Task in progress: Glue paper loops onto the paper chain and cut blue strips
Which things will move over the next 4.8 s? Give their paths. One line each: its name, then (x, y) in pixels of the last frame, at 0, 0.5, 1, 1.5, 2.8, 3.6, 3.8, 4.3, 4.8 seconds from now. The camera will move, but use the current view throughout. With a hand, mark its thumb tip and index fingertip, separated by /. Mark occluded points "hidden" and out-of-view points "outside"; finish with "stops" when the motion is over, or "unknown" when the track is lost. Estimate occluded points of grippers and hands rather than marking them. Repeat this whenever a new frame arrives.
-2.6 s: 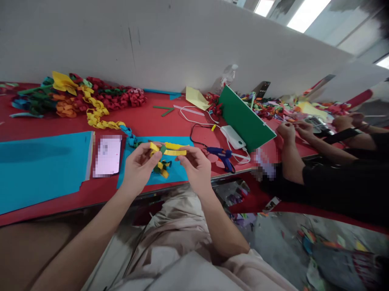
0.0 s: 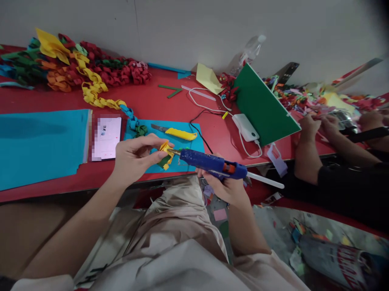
blue hot glue gun: (213, 165) (213, 164) (215, 164) (215, 163) (229, 145) stops
yellow paper strip: (166, 147) (166, 146) (167, 147) (167, 147) (167, 142) (174, 142) stops
left hand: (169, 154)/(167, 144) (168, 153)/(167, 143) (169, 153)/(168, 144) (169, 154)/(169, 145) (165, 145)/(159, 136) (163, 147)/(173, 143) (168, 146)/(167, 145) (171, 145)/(153, 144) (174, 150)/(169, 143)
right hand: (200, 175)/(202, 174) (200, 175)/(201, 176) (203, 174)/(200, 174) (203, 174)/(201, 174) (168, 149)/(171, 143) (173, 144)/(174, 145) (175, 144)/(171, 142) (176, 146)/(175, 149) (177, 149)/(177, 152)

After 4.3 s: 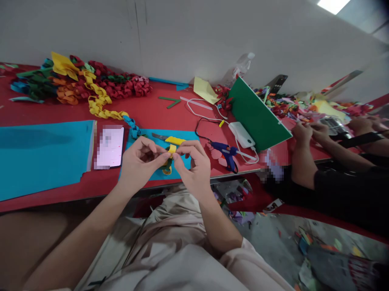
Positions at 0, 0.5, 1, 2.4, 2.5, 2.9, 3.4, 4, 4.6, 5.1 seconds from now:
multicolored paper chain: (135, 132) (136, 133) (135, 134) (133, 134) (133, 134) (146, 153) (144, 152) (144, 150) (136, 139) (139, 141)
yellow paper strip: (173, 149) (174, 151) (179, 157) (175, 151) (166, 150) (101, 124) (99, 127) (104, 125) hidden hidden
green paper strip: (174, 104) (174, 104) (174, 104) (174, 104) (174, 104) (174, 104) (174, 102) (175, 98) (185, 153) (194, 169)
left hand: (171, 153)/(154, 152) (173, 157)/(169, 150) (176, 163)/(183, 154) (174, 162)/(172, 151) (171, 156)/(167, 147) (120, 127)/(130, 132) (110, 128)/(123, 134) (118, 128)/(118, 130) (181, 160)/(182, 146) (192, 188)/(194, 191)
right hand: (175, 153)/(175, 157) (176, 156)/(177, 159) (173, 160)/(178, 166) (172, 154)/(172, 160) (170, 155)/(163, 158) (178, 114)/(169, 111) (171, 110)/(168, 110) (174, 101)/(173, 98) (203, 155)/(202, 148) (197, 158)/(194, 153)

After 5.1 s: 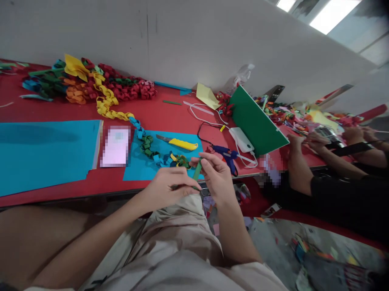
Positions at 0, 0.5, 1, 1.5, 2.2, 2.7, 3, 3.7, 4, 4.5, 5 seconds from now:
yellow paper strip: hidden (203, 166) (203, 166) (203, 166) (203, 166) (198, 166) (194, 166) (188, 166) (188, 165) (188, 165) (181, 164)
green paper strip: (198, 170) (201, 179) (194, 172) (185, 166) (196, 197) (250, 174) (231, 171) (189, 164) (189, 165) (188, 163) (186, 164)
left hand: (197, 187)/(198, 190) (189, 194)/(200, 199) (181, 174)/(178, 180) (184, 168)/(190, 169) (200, 189)/(191, 207) (209, 171)/(210, 164) (202, 169)/(204, 163) (191, 168)/(192, 158) (187, 166)/(188, 169) (187, 166)/(191, 161) (186, 167)/(189, 164)
right hand: (201, 159)/(198, 154) (207, 161)/(206, 165) (201, 173)/(196, 168) (182, 176)/(184, 181) (196, 191)/(190, 186) (234, 172)/(231, 167) (227, 171)/(223, 169) (204, 168)/(194, 167) (200, 166)/(193, 161) (196, 164)/(193, 166) (189, 160)/(191, 160)

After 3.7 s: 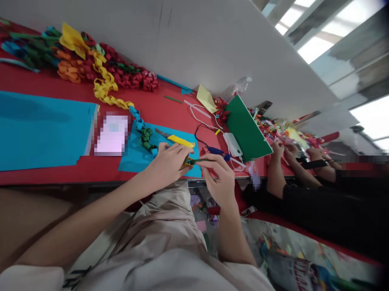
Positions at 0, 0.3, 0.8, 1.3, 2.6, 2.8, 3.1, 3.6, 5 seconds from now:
blue hot glue gun: (219, 154) (219, 154) (219, 154) (219, 154) (219, 154) (219, 154) (219, 154) (226, 157) (216, 171)
multicolored paper chain: (145, 136) (145, 138) (145, 137) (145, 136) (147, 134) (146, 135) (147, 135) (142, 126) (145, 127)
green paper strip: (197, 161) (198, 162) (193, 162) (191, 162) (189, 150) (187, 150) (185, 150) (179, 144) (184, 150)
left hand: (190, 166)/(192, 157) (187, 164)/(187, 167) (187, 164)/(191, 160) (187, 164)/(189, 162) (189, 150)/(191, 144) (189, 152)/(190, 146) (187, 151)/(187, 144) (179, 144)/(176, 136) (182, 154)/(184, 142)
right hand: (204, 167)/(196, 165) (200, 165)/(195, 160) (196, 163)/(193, 165) (191, 158)/(193, 158) (193, 157)/(192, 155) (190, 158)/(188, 157) (217, 166)/(218, 166) (221, 161)/(219, 160) (207, 178)/(205, 171)

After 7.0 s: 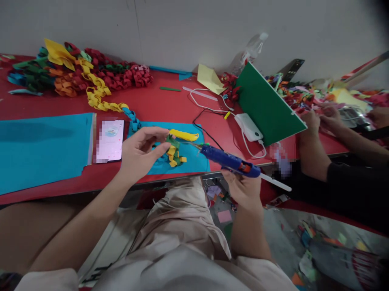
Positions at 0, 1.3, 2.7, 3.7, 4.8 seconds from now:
multicolored paper chain: (135, 124) (137, 127) (139, 125) (141, 131) (140, 132)
yellow paper strip: (172, 150) (175, 158) (179, 157) (176, 153) (181, 158)
green paper strip: (171, 141) (177, 149) (178, 147) (183, 148) (182, 151)
left hand: (172, 145)/(167, 135) (173, 154)/(175, 147) (179, 152)/(164, 144) (183, 162)/(184, 144) (182, 157)/(182, 148)

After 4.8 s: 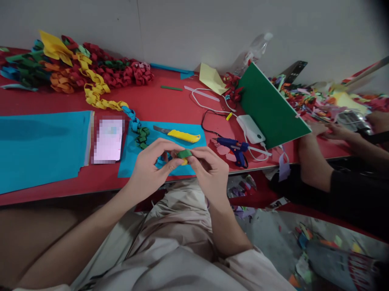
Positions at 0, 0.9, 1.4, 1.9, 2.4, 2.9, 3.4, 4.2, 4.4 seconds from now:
multicolored paper chain: (140, 133) (144, 134) (146, 132) (142, 130) (157, 149) (124, 148) (135, 157) (145, 152) (137, 135)
yellow paper strip: (184, 162) hidden hidden (177, 159) (147, 137) (76, 103) (105, 116) hidden hidden
green paper strip: (184, 154) (180, 161) (176, 162) (184, 152) (137, 132) (45, 82) (91, 104) (138, 134) (179, 158)
left hand: (185, 160)/(184, 151) (187, 167)/(182, 158) (178, 161)/(180, 159) (184, 162)/(180, 156) (146, 133)/(135, 144) (58, 96)/(54, 94) (96, 110)/(97, 118) (132, 132)/(129, 142) (180, 157)/(178, 160)
right hand: (188, 157)/(186, 155) (187, 160)/(184, 161) (181, 165)/(181, 162) (185, 158)/(185, 161) (195, 158)/(190, 157) (196, 157)/(198, 165) (191, 156)/(192, 161) stops

